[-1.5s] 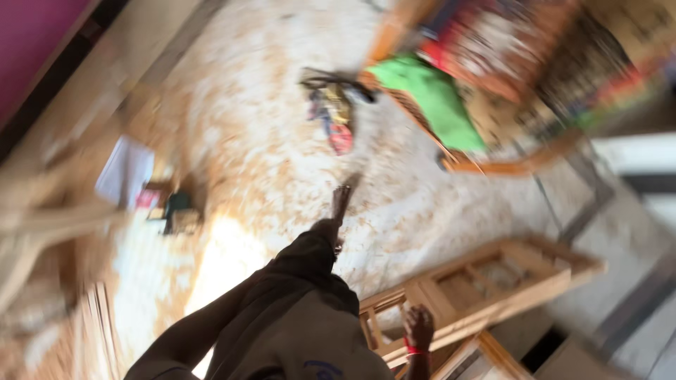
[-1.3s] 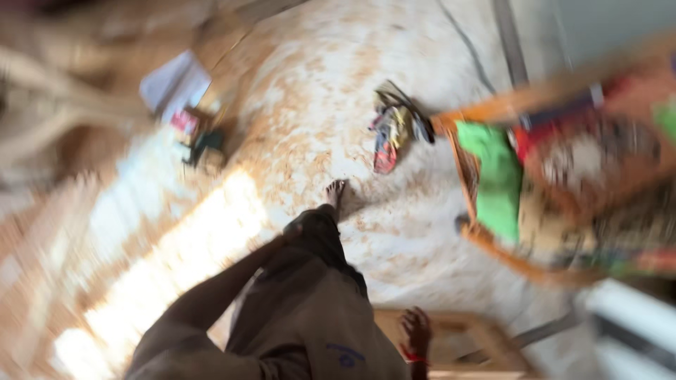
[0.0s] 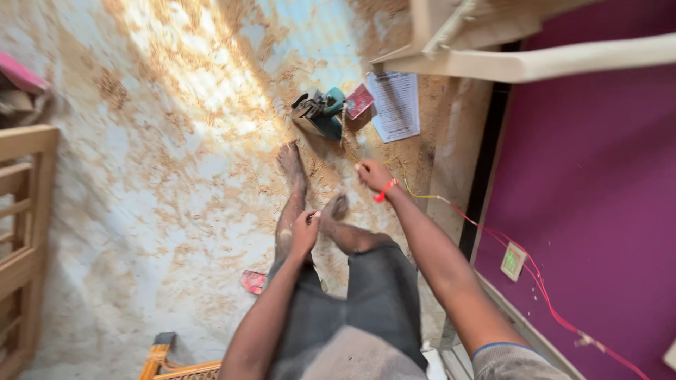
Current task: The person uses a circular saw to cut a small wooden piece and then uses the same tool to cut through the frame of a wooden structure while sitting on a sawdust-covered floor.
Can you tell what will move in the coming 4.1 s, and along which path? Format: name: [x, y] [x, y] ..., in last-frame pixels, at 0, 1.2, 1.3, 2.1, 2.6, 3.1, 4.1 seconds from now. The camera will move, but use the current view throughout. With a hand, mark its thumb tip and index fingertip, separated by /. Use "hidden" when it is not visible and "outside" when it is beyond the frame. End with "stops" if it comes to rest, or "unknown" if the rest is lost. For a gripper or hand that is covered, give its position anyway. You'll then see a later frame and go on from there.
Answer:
teal circular saw: [320, 113] [336, 114] [336, 116] stops
left hand: [320, 214]/[319, 212] [348, 121]/[367, 115] [347, 121]/[366, 116] [341, 123]/[361, 121] [368, 117]/[360, 118] [359, 124]/[362, 128] [362, 119]/[367, 120]
right hand: [355, 167]/[360, 174] [357, 91]/[362, 86] [361, 95]/[363, 87] [344, 95]/[345, 93] [353, 108]/[356, 102] [346, 91]/[352, 89] [344, 118]/[349, 109]

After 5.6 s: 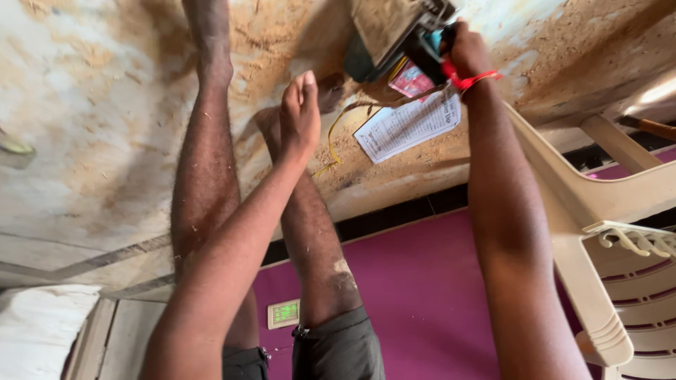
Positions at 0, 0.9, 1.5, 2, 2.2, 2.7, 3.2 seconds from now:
teal circular saw: [399, 37] [434, 25] outside outside outside outside outside
left hand: [308, 78]/[317, 87] [287, 315]/[312, 308] [202, 100]/[194, 96] outside outside outside outside
right hand: [464, 10]/[445, 40] outside/[483, 2] outside outside outside outside outside

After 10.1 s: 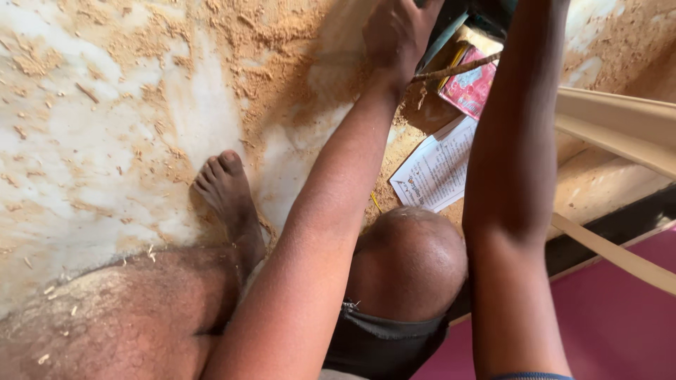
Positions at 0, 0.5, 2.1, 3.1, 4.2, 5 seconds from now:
teal circular saw: [470, 19] [471, 7] [497, 22] [478, 2] outside outside
left hand: outside outside [431, 38]/outside [432, 65]/outside [429, 39]/outside [426, 38]/outside

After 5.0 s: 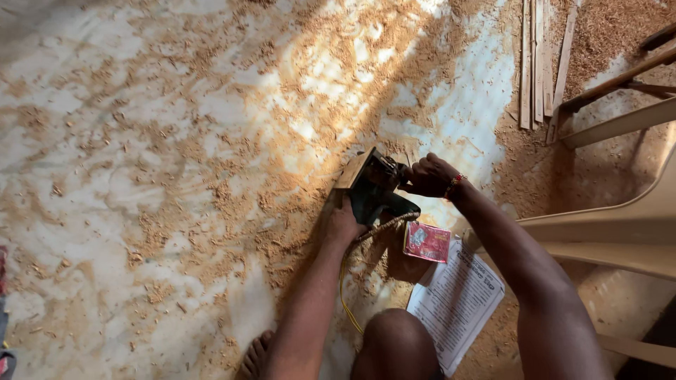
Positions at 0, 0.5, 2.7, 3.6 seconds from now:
teal circular saw: [372, 190] [365, 190] [264, 224] [306, 230]
left hand: [367, 227]/[341, 193] [367, 227]/[334, 195] outside outside
right hand: [402, 185]/[414, 175] [413, 187]/[400, 204] [274, 248]/[287, 241] [327, 253]/[337, 250]

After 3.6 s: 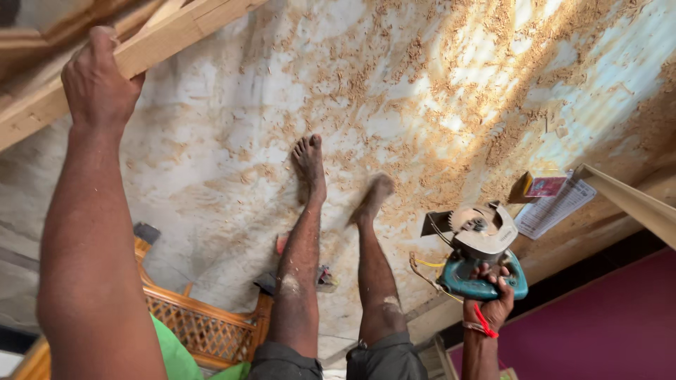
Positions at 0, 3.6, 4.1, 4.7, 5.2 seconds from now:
teal circular saw: [481, 251] [367, 186] [420, 214] [342, 171] [324, 166]
wooden door frame: [132, 47] hidden hidden [308, 111] [309, 113]
right hand: [500, 280]/[503, 271] [431, 210]/[391, 192] [487, 241]/[440, 223] [388, 189]/[372, 178] [359, 159]/[351, 164]

